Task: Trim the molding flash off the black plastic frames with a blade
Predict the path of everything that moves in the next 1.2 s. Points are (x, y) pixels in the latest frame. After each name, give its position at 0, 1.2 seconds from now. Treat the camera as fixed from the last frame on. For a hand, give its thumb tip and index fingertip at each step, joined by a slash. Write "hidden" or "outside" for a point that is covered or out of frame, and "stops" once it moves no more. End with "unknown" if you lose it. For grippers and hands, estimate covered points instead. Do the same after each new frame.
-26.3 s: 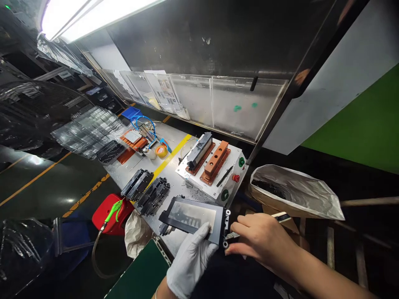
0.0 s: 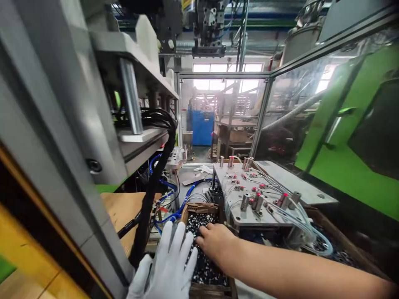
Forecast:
left hand: (149, 246)/(169, 224) (187, 238)/(186, 227)
right hand: (219, 266)/(200, 245) (204, 228)/(199, 231)

